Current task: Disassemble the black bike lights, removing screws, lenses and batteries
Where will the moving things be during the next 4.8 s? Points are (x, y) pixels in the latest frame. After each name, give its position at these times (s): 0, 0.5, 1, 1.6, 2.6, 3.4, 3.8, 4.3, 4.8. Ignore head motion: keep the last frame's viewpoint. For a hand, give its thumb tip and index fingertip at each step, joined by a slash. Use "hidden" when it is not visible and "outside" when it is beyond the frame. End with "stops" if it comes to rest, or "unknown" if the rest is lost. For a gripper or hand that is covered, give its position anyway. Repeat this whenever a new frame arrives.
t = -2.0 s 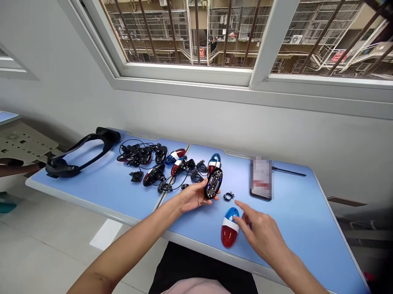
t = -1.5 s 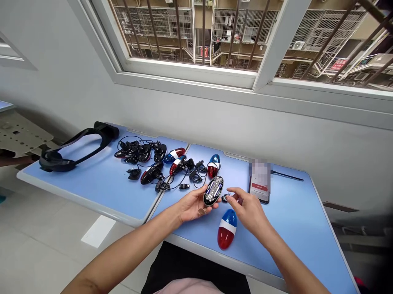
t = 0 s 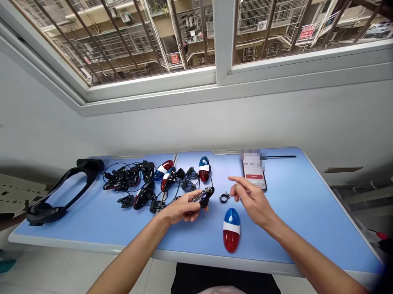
small screwdriver: hidden (245, 201) (231, 205) (217, 216) (210, 216) (205, 222) (205, 209) (205, 196) (212, 203)
left hand: (204, 203)/(209, 198) (206, 210)/(207, 189) (206, 211)/(205, 185) (209, 212)/(205, 185) (208, 205)/(203, 185) (209, 205)/(201, 187) (208, 207)/(202, 188) (208, 204)/(203, 187) (204, 203)/(200, 184)
right hand: (236, 184)/(226, 179) (252, 186)/(244, 197) (229, 204)/(226, 209) (220, 221)/(215, 221) (218, 225)/(211, 220) (213, 231)/(208, 221) (204, 204)/(208, 198) (210, 201)/(206, 196) (221, 203)/(216, 202)

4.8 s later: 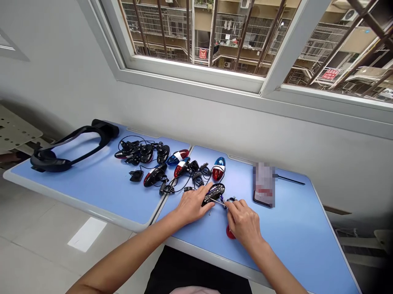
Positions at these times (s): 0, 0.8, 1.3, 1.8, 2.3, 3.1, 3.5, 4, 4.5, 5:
small screwdriver: (221, 204) (235, 191) (231, 193) (227, 190) (230, 188) (233, 186) (249, 190) (266, 226) (262, 224) (265, 223)
blue and silver battery: hidden (217, 216) (217, 216) (217, 216) (217, 216) (217, 216) (217, 232) (216, 249) (222, 215) (228, 218)
blue and silver battery: hidden hidden hidden (208, 204) (208, 207) (225, 198) (229, 198) stops
left hand: (212, 202)/(212, 183) (206, 199)/(212, 184) (208, 199)/(212, 186) (206, 198)/(210, 186) (205, 201)/(210, 188) (204, 201)/(211, 189) (207, 204)/(211, 188) (198, 247)/(209, 248) (217, 217)/(222, 214) (214, 185)/(216, 181)
right hand: (231, 207)/(225, 205) (241, 191)/(240, 195) (245, 194)/(238, 201) (240, 190)/(231, 194) (247, 185)/(235, 190) (242, 185)/(236, 188) (255, 193)/(251, 193) (272, 235)/(270, 231) (269, 233)/(266, 230) (271, 232)/(268, 229)

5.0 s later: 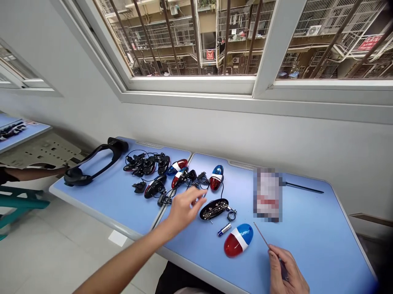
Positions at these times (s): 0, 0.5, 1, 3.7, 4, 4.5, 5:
red, white and blue lens cover: (238, 240) (238, 240) (238, 240) (236, 233) (233, 207) (228, 198) (228, 198)
small screwdriver: (265, 241) (264, 246) (265, 242) (216, 250) (216, 250) (250, 213) (195, 220)
assembled bike light with wired switch: (216, 177) (218, 173) (183, 157) (145, 197) (158, 214) (200, 219) (137, 263)
left hand: (205, 198)/(208, 193) (224, 177)/(222, 165) (181, 159)/(177, 149) (125, 203)/(128, 198) (140, 219)/(143, 215) (183, 223)/(192, 203) (99, 273)/(139, 224)
right hand: (272, 254)/(269, 249) (269, 260)/(265, 252) (268, 256)/(266, 241) (219, 249)/(213, 236) (211, 214)/(208, 206) (245, 207)/(234, 198) (200, 221)/(197, 223)

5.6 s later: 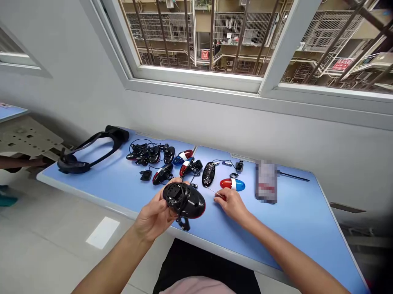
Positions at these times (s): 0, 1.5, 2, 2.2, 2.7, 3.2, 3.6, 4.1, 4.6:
small screwdriver: (216, 194) (224, 224) (237, 212) (222, 205) (253, 215) (252, 210) (250, 206) (249, 214) (265, 229)
assembled bike light with wired switch: (184, 200) (209, 198) (215, 201) (202, 199) (215, 201) (217, 202) (218, 201) (218, 204) (213, 200)
left hand: (169, 201)/(180, 181) (211, 203)/(207, 188) (214, 207)/(210, 192) (203, 205)/(200, 193) (211, 209)/(215, 193) (215, 209)/(217, 196) (216, 210)/(218, 193) (212, 209)/(221, 211) (204, 206)/(210, 191)
right hand: (217, 197)/(216, 198) (221, 228)/(220, 228) (232, 218)/(233, 207) (222, 210)/(223, 202) (258, 220)/(251, 218) (251, 210)/(246, 212) (247, 206)/(242, 205) (251, 219)/(244, 214) (267, 232)/(260, 225)

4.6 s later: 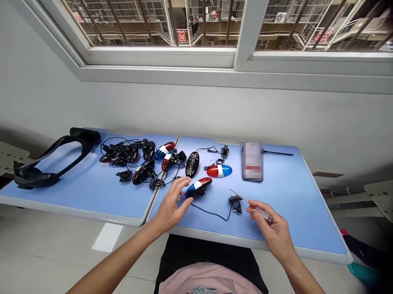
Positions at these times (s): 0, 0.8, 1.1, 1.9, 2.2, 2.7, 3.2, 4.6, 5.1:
small screwdriver: (252, 207) (235, 190) (232, 183) (227, 184) (220, 174) (231, 168) (236, 188) (238, 181) (212, 203)
left hand: (190, 196)/(194, 180) (190, 183)/(201, 176) (195, 207)/(198, 178) (204, 194)/(205, 179) (204, 186)/(205, 176) (196, 170)/(196, 189) (206, 203)/(205, 183) (197, 191)/(204, 174) (206, 197)/(206, 176)
right hand: (253, 209)/(247, 204) (234, 190)/(229, 189) (232, 184)/(228, 183) (229, 184)/(225, 189) (221, 170)/(224, 176) (232, 163)/(233, 170) (238, 185)/(235, 188) (235, 182)/(233, 187) (222, 204)/(219, 211)

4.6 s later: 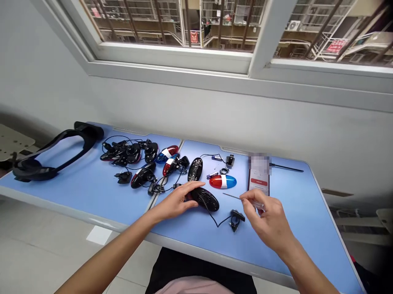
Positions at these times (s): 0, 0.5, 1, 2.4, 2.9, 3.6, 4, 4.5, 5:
small screwdriver: (243, 199) (213, 222) (236, 204) (225, 199) (229, 197) (238, 197) stops
assembled bike light with wired switch: (204, 198) (202, 198) (207, 206) stops
left hand: (197, 203)/(206, 185) (206, 210)/(207, 187) (200, 214)/(217, 199) (206, 215)/(215, 201) (206, 213)/(215, 199) stops
right hand: (240, 200)/(237, 205) (223, 224)/(220, 231) (237, 202)/(235, 209) (237, 198)/(224, 198) (232, 195)/(229, 189) (236, 194)/(239, 188) (243, 191)/(240, 185) (240, 195)/(238, 188) (241, 191)/(241, 184)

